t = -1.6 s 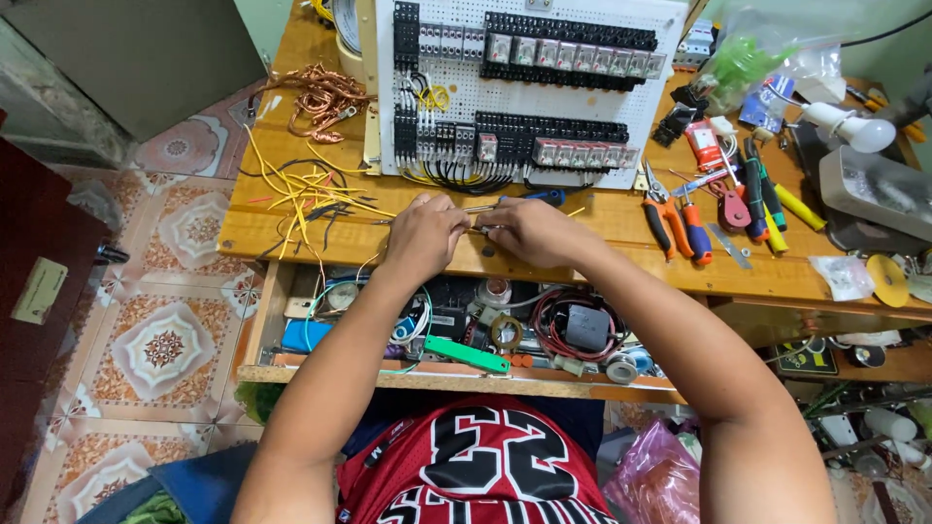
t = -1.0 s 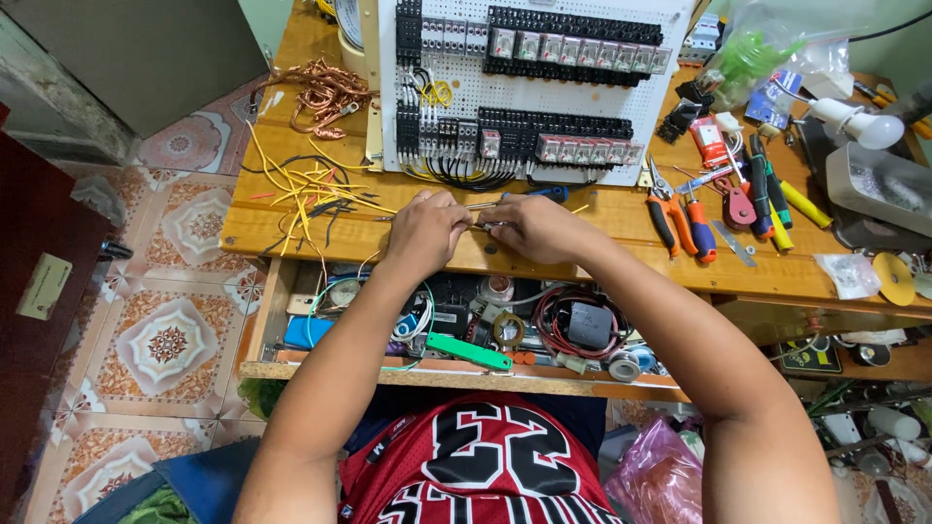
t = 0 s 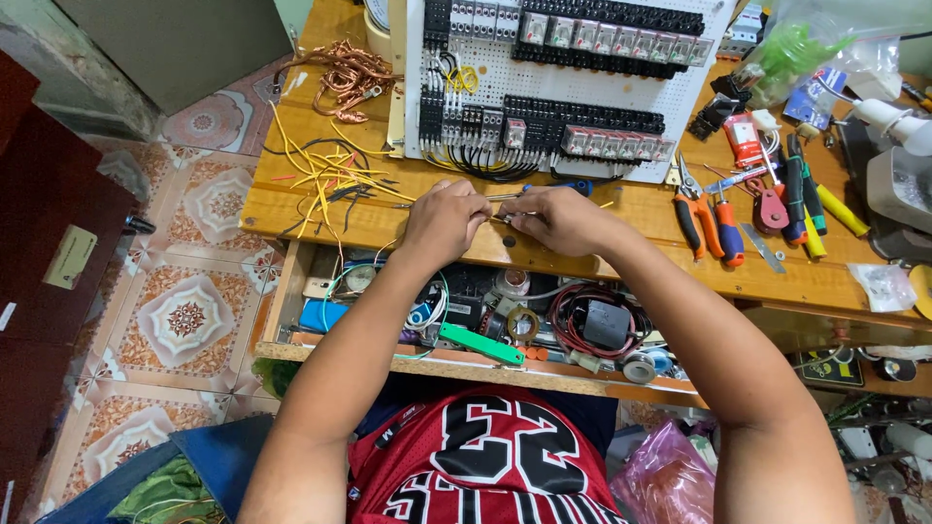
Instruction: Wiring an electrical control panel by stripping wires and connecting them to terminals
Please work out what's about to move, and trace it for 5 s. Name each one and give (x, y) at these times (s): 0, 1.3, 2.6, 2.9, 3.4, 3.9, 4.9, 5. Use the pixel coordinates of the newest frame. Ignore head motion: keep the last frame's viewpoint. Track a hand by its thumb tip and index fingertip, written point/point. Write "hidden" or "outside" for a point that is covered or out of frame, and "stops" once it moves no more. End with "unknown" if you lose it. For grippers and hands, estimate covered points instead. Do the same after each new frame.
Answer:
right hand: (513, 220)/(499, 211) (510, 223)/(501, 219) (520, 228)/(498, 216) (514, 229)/(501, 224) (512, 228)/(507, 229) (512, 222)/(498, 217) stops

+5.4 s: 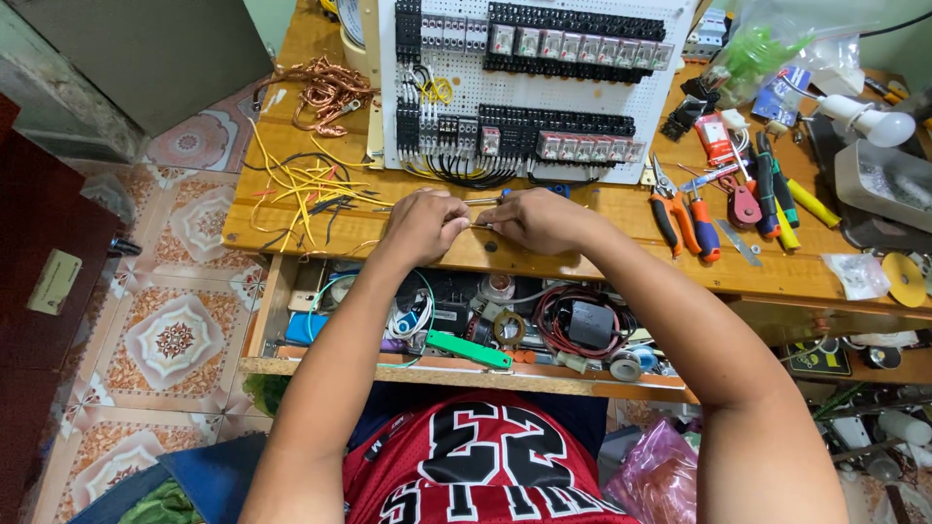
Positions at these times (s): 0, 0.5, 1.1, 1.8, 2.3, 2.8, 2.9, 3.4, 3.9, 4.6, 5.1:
yellow wire: (476, 226) (476, 226) (476, 226) (479, 226) (479, 226) (492, 226) (498, 223) (519, 237) (501, 217) (563, 214) (567, 202)
silver utility knife: hidden hidden hidden hidden hidden hidden (522, 243) (507, 334) (538, 351) stops
left hand: (463, 222)/(463, 221) (464, 222)/(465, 222) (464, 223)/(464, 222) (464, 222)/(465, 222) (464, 223)/(464, 222) (465, 219)/(464, 218) (465, 221)/(464, 215) (485, 214)/(483, 209) (514, 233)/(501, 235) (549, 263)/(526, 281) (549, 261)/(530, 278)
right hand: (495, 226)/(484, 224) (498, 225)/(479, 219) (505, 227)/(486, 219) (508, 228)/(490, 220) (511, 227)/(490, 220) (528, 234)/(512, 232) (526, 249)/(515, 237) (498, 348)/(496, 327) (510, 218)/(502, 222) (565, 191)/(567, 199) (574, 186)/(549, 189)

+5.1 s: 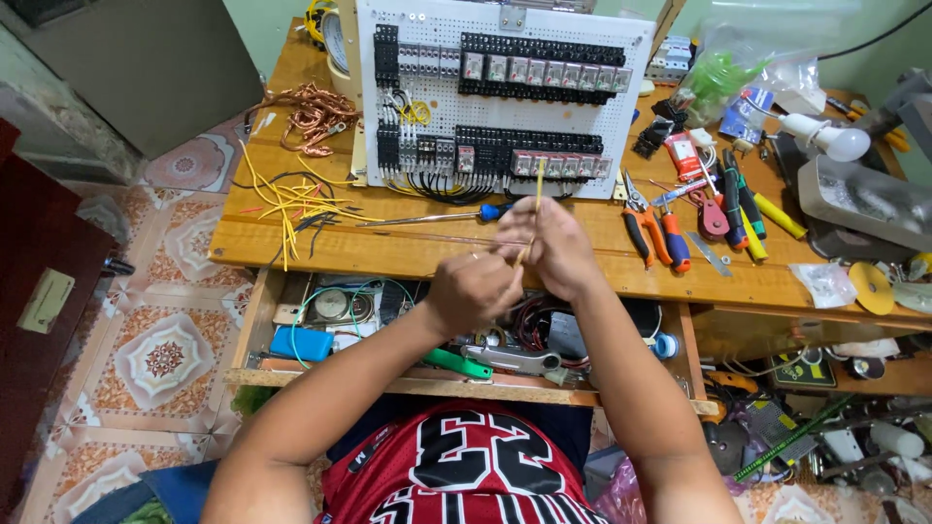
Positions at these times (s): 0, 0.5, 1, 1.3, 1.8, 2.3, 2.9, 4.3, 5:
yellow wire: (536, 215) (495, 201) (477, 213) (459, 216) (487, 241) (490, 244) (493, 246) (491, 252) (465, 242)
silver utility knife: (513, 360) (513, 360) (513, 360) (513, 360) (513, 360) (513, 360) (513, 360) (519, 317) (488, 235)
left hand: (519, 272)/(501, 288) (464, 220)/(464, 213) (482, 240)/(486, 219) (477, 240)/(476, 231) (455, 236)/(453, 235) (458, 237)/(452, 236) (445, 236)/(454, 241) (450, 244)/(454, 235) (450, 240)/(447, 234)
right hand: (542, 200)/(520, 204) (496, 244)/(492, 259) (486, 255)/(499, 278) (493, 253)/(488, 262) (525, 238)/(520, 234) (524, 245)/(531, 240) (530, 248)/(529, 244) (516, 338)/(503, 301) (479, 241)/(468, 226)

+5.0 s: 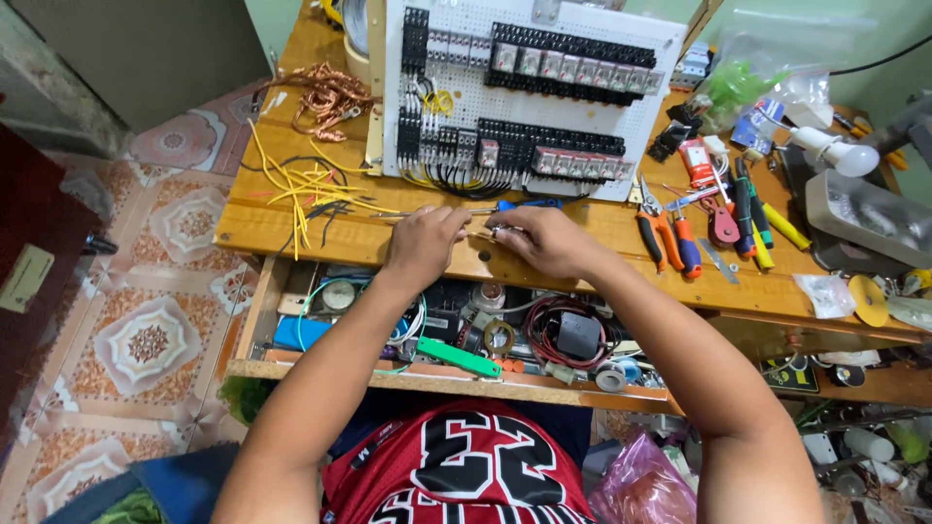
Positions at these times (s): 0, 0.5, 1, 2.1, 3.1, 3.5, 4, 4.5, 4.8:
right hand: (497, 236)/(486, 220) (496, 243)/(488, 225) (493, 251)/(485, 234) (492, 238)/(478, 228) (482, 238)/(476, 237) (492, 239)/(483, 234) (486, 238)/(473, 227) (492, 235)/(478, 229) (493, 236)/(482, 228)

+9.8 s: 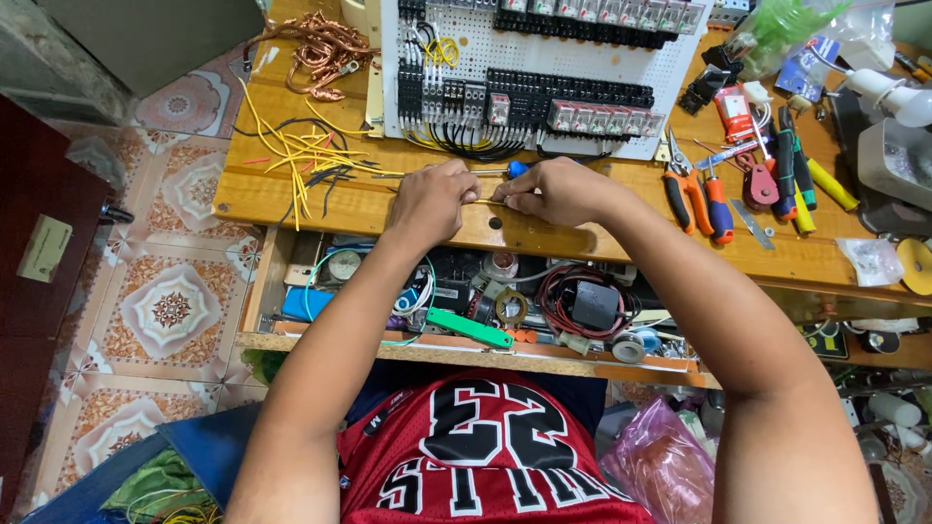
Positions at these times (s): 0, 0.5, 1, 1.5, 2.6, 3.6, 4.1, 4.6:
yellow wire: (486, 202) (490, 202) (492, 202) (495, 202) (538, 180) (510, 205) (577, 179) (602, 168)
silver utility knife: hidden hidden hidden hidden (519, 299) (556, 314) stops
left hand: (472, 195)/(468, 200) (473, 195)/(467, 201) (473, 195)/(468, 202) (473, 195)/(470, 200) (487, 192)/(472, 185) (524, 228)/(506, 240) (551, 244)/(533, 262) (561, 242)/(537, 261)
right hand: (504, 199)/(489, 191) (508, 203)/(492, 192) (513, 203)/(496, 192) (523, 202)/(505, 193) (509, 314)/(507, 287) (515, 217)/(516, 223) (578, 170)/(574, 182) (600, 156)/(579, 145)

